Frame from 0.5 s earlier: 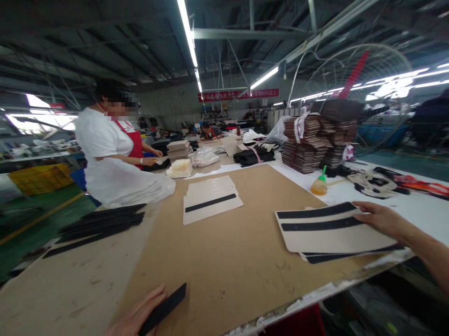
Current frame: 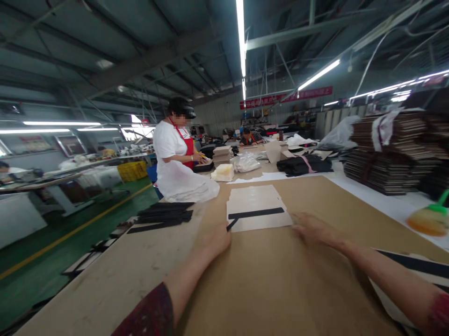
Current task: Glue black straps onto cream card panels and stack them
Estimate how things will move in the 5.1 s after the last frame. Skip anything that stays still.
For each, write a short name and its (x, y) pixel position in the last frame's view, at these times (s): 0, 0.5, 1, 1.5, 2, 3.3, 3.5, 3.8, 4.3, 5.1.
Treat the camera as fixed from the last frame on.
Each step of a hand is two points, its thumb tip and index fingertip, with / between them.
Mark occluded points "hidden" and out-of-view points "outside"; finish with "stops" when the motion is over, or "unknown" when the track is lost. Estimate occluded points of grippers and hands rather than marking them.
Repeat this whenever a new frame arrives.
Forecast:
cream card panel: (259, 217) (259, 262) (244, 332) stops
black strap: (231, 225) (218, 288) outside outside outside (249, 283) (249, 282) (250, 282) (253, 280) (248, 279)
left hand: (228, 230)/(229, 228) (209, 303)/(220, 278) outside outside outside (205, 328)/(206, 309) (208, 328)/(209, 293) (208, 327)/(209, 294) (207, 326)/(209, 294) (204, 322)/(209, 293)
right hand: (293, 225)/(290, 216) (306, 300)/(302, 273) outside/(264, 314) outside (283, 328)/(282, 331) (224, 282)/(228, 288) (225, 281)/(229, 287) (225, 282)/(230, 289) (269, 280)/(263, 273) (284, 271)/(290, 270)

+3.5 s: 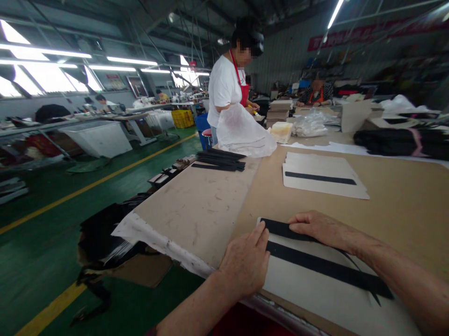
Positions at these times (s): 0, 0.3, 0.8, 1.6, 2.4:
cream card panel: (321, 279) (321, 279) (321, 279) (321, 279) (327, 272)
black strap: (317, 239) (318, 240) (322, 240) (309, 236) (307, 232)
left hand: (268, 254)/(268, 231) (269, 254)/(267, 231) (267, 252)/(267, 232) (264, 248)/(266, 231) (282, 247)/(271, 225)
right hand: (289, 229)/(287, 234) (288, 229)/(288, 236) (346, 247)/(330, 238) (356, 245)/(363, 247) (381, 264)/(342, 237)

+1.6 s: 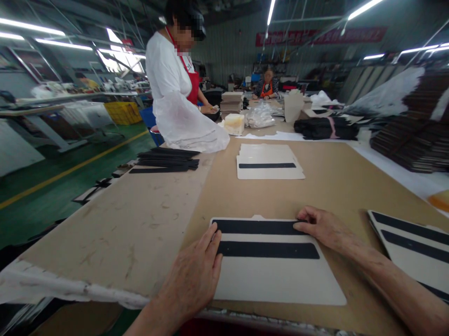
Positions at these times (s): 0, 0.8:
left hand: (217, 255)/(220, 234) (235, 248)/(225, 225)
right hand: (296, 224)/(302, 224) (313, 237)/(287, 220)

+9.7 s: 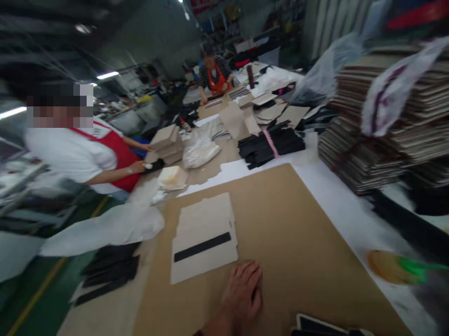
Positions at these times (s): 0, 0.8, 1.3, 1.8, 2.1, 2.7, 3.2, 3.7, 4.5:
cream card panel: (204, 250) (204, 250) (204, 250) (211, 252) (212, 250) (209, 258) (206, 294) outside outside
bunch of black straps: hidden hidden (143, 266) (167, 236) (168, 238) (149, 306) outside outside outside
left hand: (252, 292)/(261, 273) (232, 296)/(244, 269) (149, 267)/(156, 266) (172, 241)/(173, 234) (172, 242)/(173, 238) (173, 272)/(174, 266) (160, 326)/(163, 316) outside outside

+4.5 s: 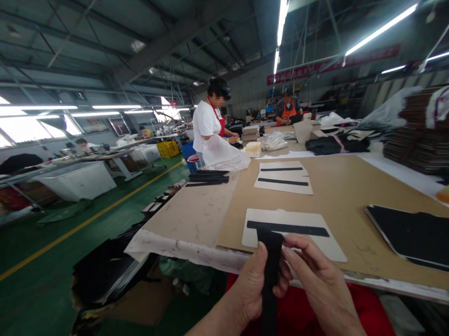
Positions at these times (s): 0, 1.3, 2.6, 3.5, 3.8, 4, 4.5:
black strap: hidden (289, 250) (283, 219) (288, 220) (284, 219) stops
bunch of black straps: (271, 275) (279, 263) (233, 235) (227, 234) stops
left hand: (260, 239)/(284, 262) (281, 245)/(296, 271) (249, 236)/(254, 228) (248, 235)/(254, 227) (244, 236)/(253, 226) stops
right hand: (286, 249)/(282, 242) (289, 249)/(289, 263) (256, 211)/(256, 211) (311, 218)/(315, 221) (317, 216)/(321, 216) stops

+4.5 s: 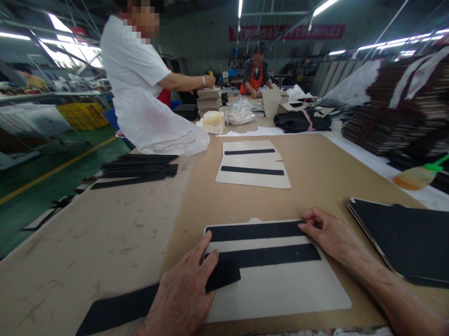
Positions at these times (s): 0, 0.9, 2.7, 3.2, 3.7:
cream card panel: (272, 269) (269, 267) (389, 230) stops
cream card panel: (253, 174) (253, 174) (252, 175) (267, 263) (270, 287)
black strap: (256, 231) (259, 230) (401, 215) stops
bunch of black straps: (158, 299) (161, 283) (194, 200) outside outside
left hand: (198, 290)/(216, 259) (213, 261)/(219, 236) (226, 183)/(220, 182) outside/(210, 290) outside
right hand: (302, 224)/(305, 224) (318, 240)/(290, 224) (278, 184)/(277, 183) (318, 290)/(307, 259) (286, 326)/(255, 260)

